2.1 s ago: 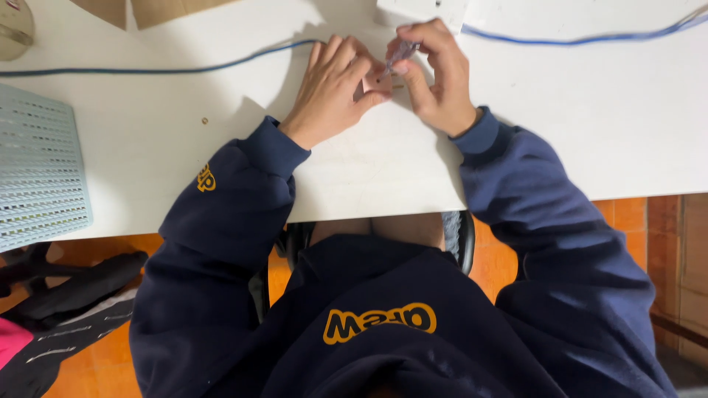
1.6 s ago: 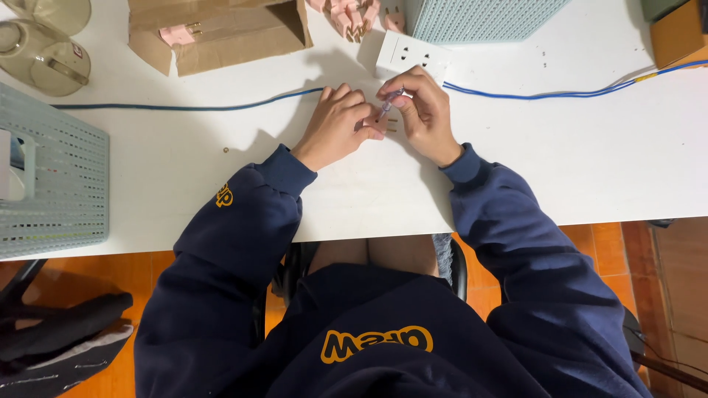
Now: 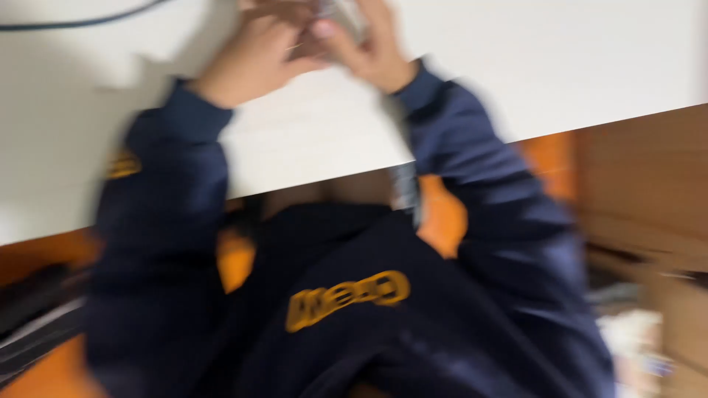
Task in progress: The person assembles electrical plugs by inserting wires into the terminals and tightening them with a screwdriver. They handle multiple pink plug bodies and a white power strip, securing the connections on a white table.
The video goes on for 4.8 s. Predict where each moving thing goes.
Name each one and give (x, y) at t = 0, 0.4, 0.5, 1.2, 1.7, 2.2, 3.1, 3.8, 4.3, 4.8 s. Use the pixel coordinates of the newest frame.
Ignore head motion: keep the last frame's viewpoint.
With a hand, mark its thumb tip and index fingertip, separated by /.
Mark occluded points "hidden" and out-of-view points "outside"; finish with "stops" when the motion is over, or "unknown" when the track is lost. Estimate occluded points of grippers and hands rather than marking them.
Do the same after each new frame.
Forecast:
clear-handled screwdriver: (324, 9) outside outside outside outside outside outside (354, 37) (328, 43) outside
pink plug body: (313, 42) (319, 28) (313, 31) (319, 28) (318, 26) (309, 29) (301, 13) outside hidden hidden
pink plug cover: hidden (319, 27) (313, 30) (319, 27) (318, 24) (309, 28) (301, 13) outside hidden hidden
left hand: (327, 58)/(320, 23) (328, 58)/(322, 3) (330, 55)/(314, 9) (321, 39)/(303, 16) (324, 45)/(305, 14) (324, 40)/(305, 13) outside outside unknown
right hand: (326, 20)/outside outside/(339, 15) outside outside outside (319, 6)/outside outside (332, 33)/(304, 32) (301, 28)/(285, 13) outside

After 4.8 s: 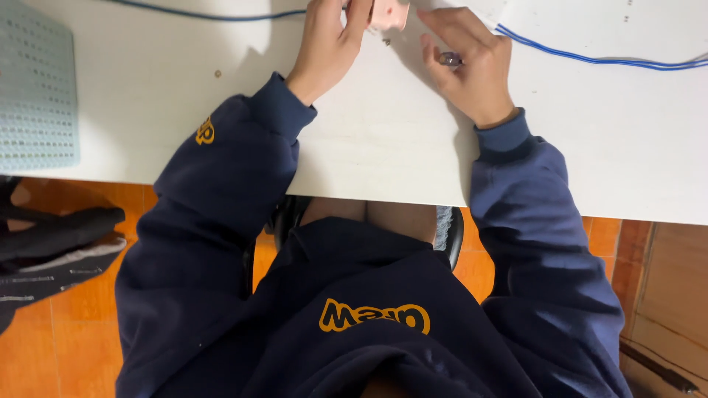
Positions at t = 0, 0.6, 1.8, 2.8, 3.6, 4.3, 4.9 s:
clear-handled screwdriver: (451, 57) (448, 68) (450, 45) (443, 43) (428, 56) (418, 49) (419, 48)
pink plug body: hidden (404, 22) (372, 30) (384, 76) (380, 75) (382, 74) (384, 68)
pink plug cover: hidden (409, 23) (420, 42) (412, 42) stops
right hand: (427, 47)/(415, 21) (405, 58)/(418, 21) (430, 27)/(429, 39) (457, 44)/(454, 30) (452, 53)/(429, 36) (416, 49)/(412, 21) (422, 49)/(414, 21)

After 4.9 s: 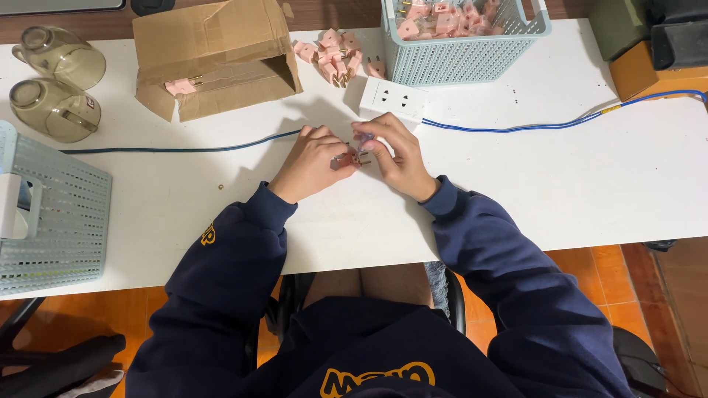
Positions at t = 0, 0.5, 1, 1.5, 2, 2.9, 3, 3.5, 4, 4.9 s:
clear-handled screwdriver: (363, 140) (361, 146) (363, 143) (382, 115) (383, 115) (372, 129) (371, 129) (359, 117) stops
left hand: (358, 167)/(348, 161) (360, 168)/(346, 160) (362, 170)/(345, 160) (334, 154)/(328, 144) (326, 139)/(321, 131) (333, 151)/(327, 133) (332, 151)/(327, 133) (340, 148)/(320, 139) (335, 139)/(327, 152) (335, 135)/(331, 143)
right hand: (365, 141)/(354, 125) (360, 147)/(352, 127) (361, 147)/(353, 129) (386, 119)/(392, 101) (390, 121)/(397, 113) (385, 141)/(386, 133) (383, 140)/(386, 133) (350, 168)/(356, 149) (353, 139)/(350, 131) (356, 143)/(358, 137)

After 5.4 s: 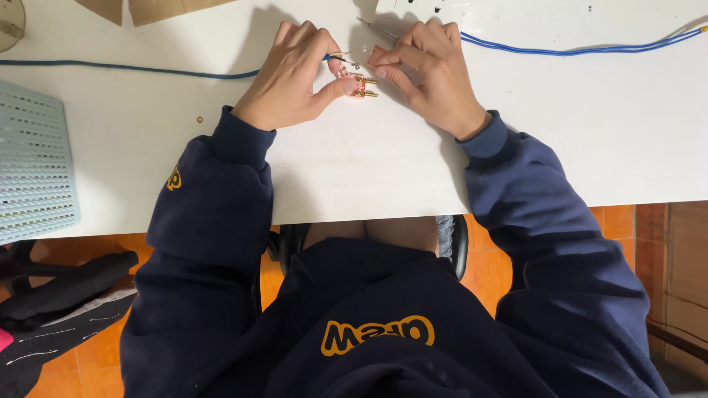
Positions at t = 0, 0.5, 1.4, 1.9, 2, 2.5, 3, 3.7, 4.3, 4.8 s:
dark blue cable: (166, 71) (169, 70) (153, 74) (149, 77) (151, 79) (150, 83) (154, 84) (157, 83) (161, 82) (165, 83)
brass plug pin: (371, 81) (367, 79) (365, 76) (355, 62) (356, 64) (373, 52) (372, 56) (368, 63) (362, 69) (360, 81)
left hand: (351, 77)/(332, 67) (354, 94)/(339, 79) (346, 68)/(341, 73) (345, 56)/(327, 68) (344, 58)/(328, 67) (343, 51)/(323, 64) (342, 55)/(329, 74) (342, 61)/(331, 80) (340, 63)/(331, 80) (349, 96)/(344, 81)
right hand: (375, 71)/(373, 63) (371, 81)/(373, 75) (368, 87)/(371, 74) (357, 66)/(357, 60) (357, 67)/(356, 60) (375, 57)/(377, 55) (377, 57)/(377, 52) (372, 62)/(372, 59) (367, 70)/(366, 67) (362, 83)/(362, 80)

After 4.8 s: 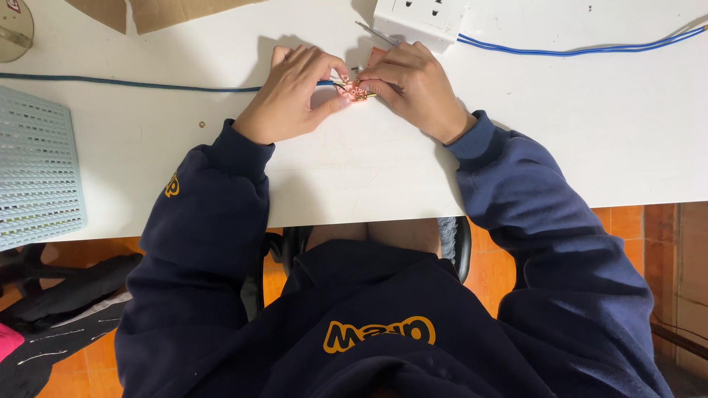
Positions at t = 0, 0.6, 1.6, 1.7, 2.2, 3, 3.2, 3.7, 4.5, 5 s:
clear-handled screwdriver: (382, 35) (382, 35) (392, 43) (391, 41) (407, 40) (386, 58) (384, 59) (376, 56) (364, 64) (363, 58)
right hand: (360, 84)/(360, 81) (370, 83)/(367, 81) (408, 57)/(422, 58) (411, 55)/(420, 53) (406, 41)/(411, 29) (399, 62)/(393, 19) (397, 64)/(392, 21) (393, 53)/(379, 19) (368, 68)/(360, 39) (369, 54)/(367, 34)

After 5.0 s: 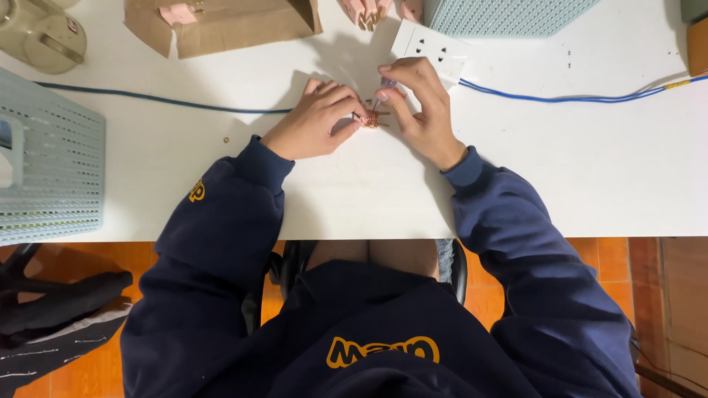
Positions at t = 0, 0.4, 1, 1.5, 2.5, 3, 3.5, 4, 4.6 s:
clear-handled screwdriver: (384, 90) (384, 93) (383, 93) (385, 95) (390, 95) (389, 94) (388, 92) (387, 92) (421, 77)
right hand: (386, 88)/(385, 72) (388, 92)/(387, 76) (390, 92)/(382, 75) (393, 91)/(381, 74) (387, 97)/(385, 70) (388, 93)/(385, 70) (383, 93)/(384, 70) (388, 91)/(384, 67) (414, 81)/(432, 71)

